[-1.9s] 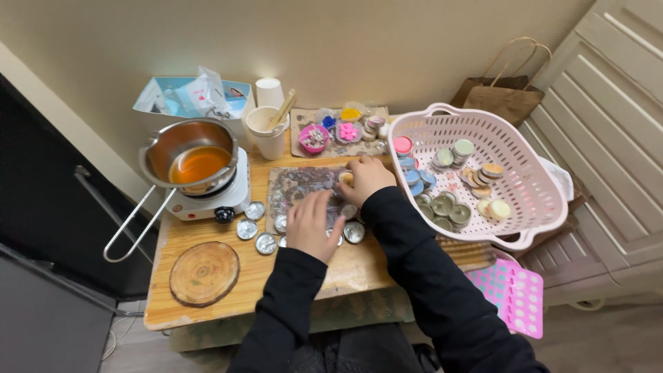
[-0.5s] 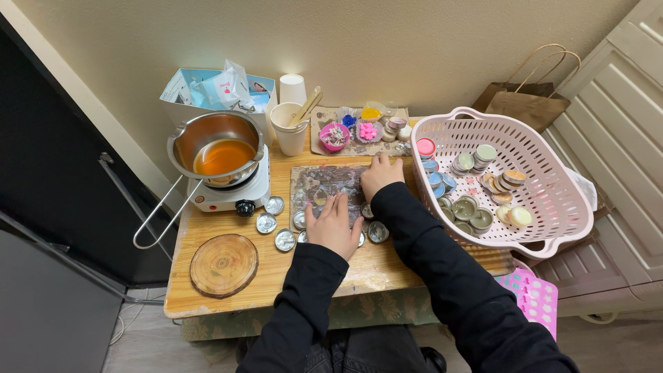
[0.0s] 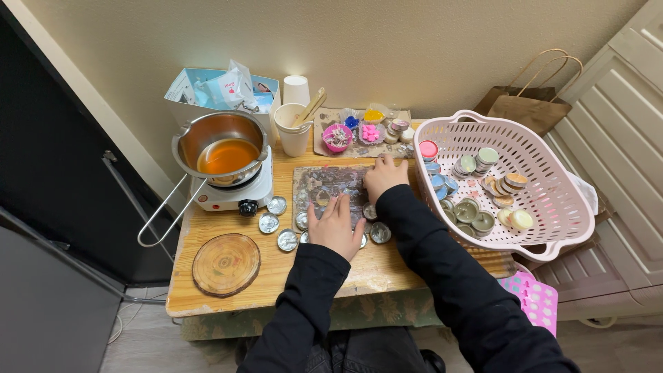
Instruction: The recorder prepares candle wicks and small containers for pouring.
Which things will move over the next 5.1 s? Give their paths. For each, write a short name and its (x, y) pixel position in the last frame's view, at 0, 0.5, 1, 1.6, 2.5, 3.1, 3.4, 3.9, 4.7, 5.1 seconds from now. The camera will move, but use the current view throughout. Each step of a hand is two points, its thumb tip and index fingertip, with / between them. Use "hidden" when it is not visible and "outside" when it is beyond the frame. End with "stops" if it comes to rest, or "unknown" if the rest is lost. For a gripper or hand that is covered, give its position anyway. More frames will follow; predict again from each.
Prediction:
orange tealight candle: hidden hidden hidden hidden hidden (366, 188) (371, 173) (380, 174) (514, 184) (525, 183)
left hand: (361, 220)/(344, 196) (364, 223)/(344, 196) (364, 224)/(345, 198) (363, 224)/(344, 197) (371, 225)/(348, 170) (372, 224)/(350, 170) (373, 204)/(362, 158) (393, 191)/(384, 162) (505, 199)/(521, 180) (518, 201)/(528, 180)
right hand: (371, 186)/(376, 178) (363, 186)/(376, 176) (371, 186)/(377, 177) (359, 181)/(378, 172) (354, 178)/(374, 180) (365, 168)/(375, 174) (376, 154)/(384, 164) (405, 185)/(394, 185) (418, 259)/(415, 260) (415, 268)/(410, 258)

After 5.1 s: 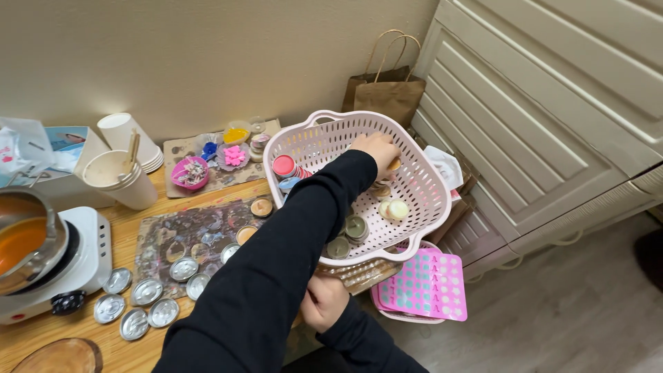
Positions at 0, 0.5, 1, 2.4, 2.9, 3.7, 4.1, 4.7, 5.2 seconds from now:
orange tealight candle: (394, 163) (393, 159) (380, 176) stops
orange tealight candle: (247, 235) (247, 235) (247, 235) hidden hidden (279, 258) (390, 161) hidden hidden
left hand: (392, 182)/(396, 159) (394, 179)/(397, 151) (306, 156)/(300, 130) (270, 237)/(254, 224) (263, 230)/(249, 218) (278, 247)/(274, 254) (251, 239)/(246, 227) (249, 244)/(240, 231) (254, 252)/(244, 232)
right hand: (303, 289)/(295, 279) (301, 285)/(299, 285) (296, 275)/(297, 276) (284, 259)/(278, 236) (283, 260)/(277, 236) (269, 274)/(278, 240) (383, 176)/(393, 156) (406, 175)/(396, 151) (244, 236)/(245, 208)

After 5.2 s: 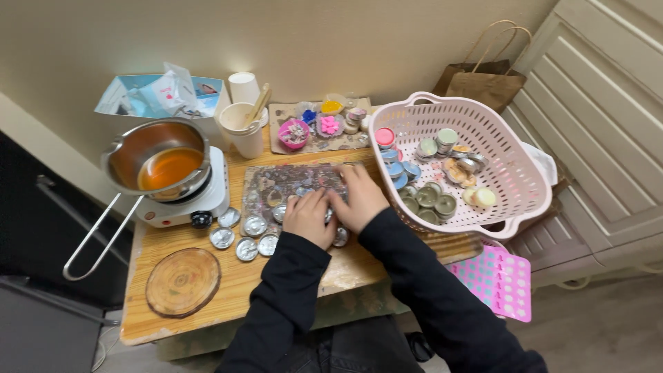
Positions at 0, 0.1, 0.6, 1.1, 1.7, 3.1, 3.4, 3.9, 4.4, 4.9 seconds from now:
left hand: (334, 214)/(327, 194) (339, 213)/(329, 197) (339, 210)/(329, 200) (337, 211)/(328, 201) (338, 211)/(329, 202) (433, 304)/(423, 294) outside (294, 89)/(285, 91) (267, 111)/(265, 111) (271, 89)/(259, 85)
right hand: (331, 196)/(335, 171) (334, 181)/(346, 156) (339, 174)/(356, 166) (341, 169)/(352, 163) (344, 188)/(344, 162) (324, 107)/(327, 98) (359, 65)/(353, 60) (258, 282)/(271, 260) unknown

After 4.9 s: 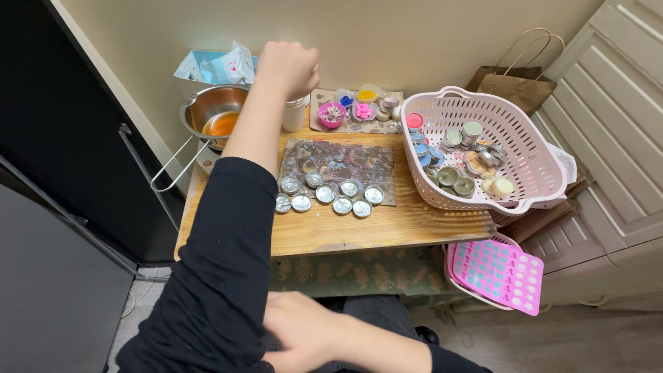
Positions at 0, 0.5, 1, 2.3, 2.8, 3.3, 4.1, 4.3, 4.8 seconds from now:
wax-stained mat: (338, 172) (338, 172) (331, 166) (338, 194) stops
empty tealight tin: (289, 184) (289, 184) (289, 184) (290, 217) (282, 208) (299, 182) stops
empty tealight tin: (300, 202) (300, 202) (300, 202) (303, 226) stops
empty tealight tin: (325, 193) (325, 193) (325, 193) (330, 222) (329, 215) (329, 215) (329, 215) (328, 213) (339, 176)
left hand: (315, 69)/(305, 65) (344, 150)/(336, 148) (310, 219)/(295, 174) (309, 239)/(302, 208) (291, 223)/(292, 196) (307, 191)/(306, 164) (305, 189)/(296, 163) (279, 195)/(271, 178) (265, 202)/(251, 183)
right hand: (247, 363)/(244, 345) (280, 315)/(283, 306) (334, 218)/(358, 171) (328, 225)/(334, 189) (308, 188)/(309, 165) (322, 194)/(324, 173) (334, 206)/(341, 199) (329, 218)/(337, 208) (346, 172)/(354, 173)

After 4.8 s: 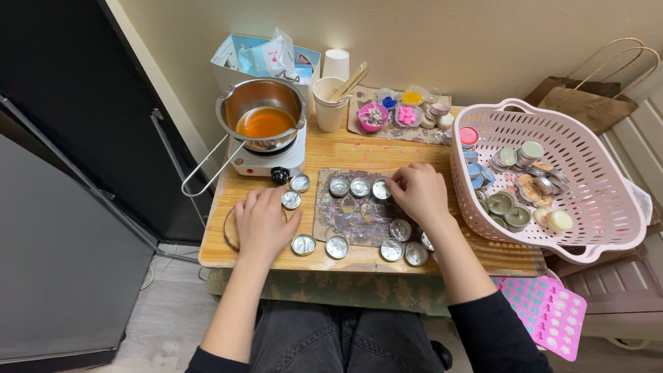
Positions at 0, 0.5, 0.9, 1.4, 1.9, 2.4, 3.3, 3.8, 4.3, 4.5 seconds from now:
empty tealight tin: (291, 199) (312, 202) (407, 193) (402, 190) stops
empty tealight tin: (304, 245) (304, 245) (304, 245) (304, 245) (303, 246) (303, 248) (345, 222) (361, 211) stops
empty tealight tin: (400, 230) (400, 230) (414, 219) (422, 193) stops
empty tealight tin: (392, 250) (392, 250) (392, 250) (392, 250) (392, 250) (388, 224) (338, 207) stops
empty tealight tin: (415, 254) (415, 254) (415, 254) (415, 254) (415, 254) (415, 254) (415, 254) (390, 254) (386, 211) (380, 208)
empty tealight tin: (428, 240) (428, 240) (428, 240) (428, 240) (430, 242) (411, 259) (411, 259) (411, 256) (408, 240) (406, 234)
left hand: (298, 210)/(285, 188) (320, 212)/(305, 189) (402, 205)/(404, 179) (391, 198)/(395, 182) (347, 227)/(339, 197) (308, 268)/(296, 234) (349, 233)/(340, 209) (361, 224)/(356, 205) (331, 253)/(319, 224) (339, 265)/(326, 233)
right hand: (387, 184)/(397, 185) (395, 218)/(402, 209) (415, 215)/(419, 213) (425, 187)/(426, 185) (429, 234)/(434, 224) (393, 215)/(399, 210) (403, 234)/(408, 224) (388, 268)/(400, 239) (382, 224)/(391, 199) (381, 226)/(396, 194)

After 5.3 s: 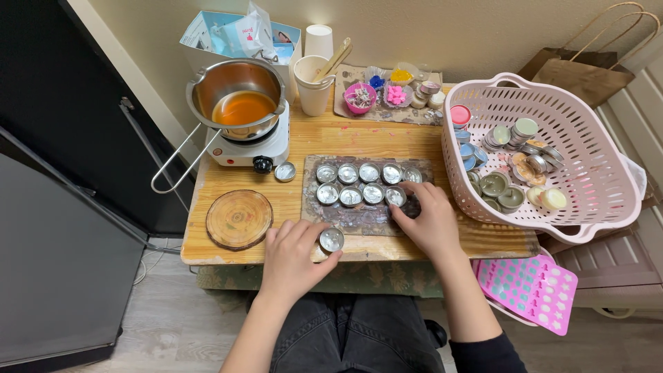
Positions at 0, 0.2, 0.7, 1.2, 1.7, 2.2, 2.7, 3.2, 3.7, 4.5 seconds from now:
empty tealight tin: (331, 239) (338, 239) (391, 224) (417, 197) stops
left hand: (338, 252)/(326, 227) (345, 252)/(333, 226) (392, 239)/(387, 214) (396, 194)/(399, 176) (404, 179)/(404, 174) (398, 180)/(401, 166) (421, 188)/(414, 174) (419, 189)/(415, 179) (418, 183)/(403, 173) (416, 180)/(419, 170)
right hand: (393, 207)/(402, 186) (393, 205)/(404, 188) (400, 222)/(402, 219) (426, 196)/(432, 191) (424, 205)/(426, 198) (423, 208)/(426, 203) stops

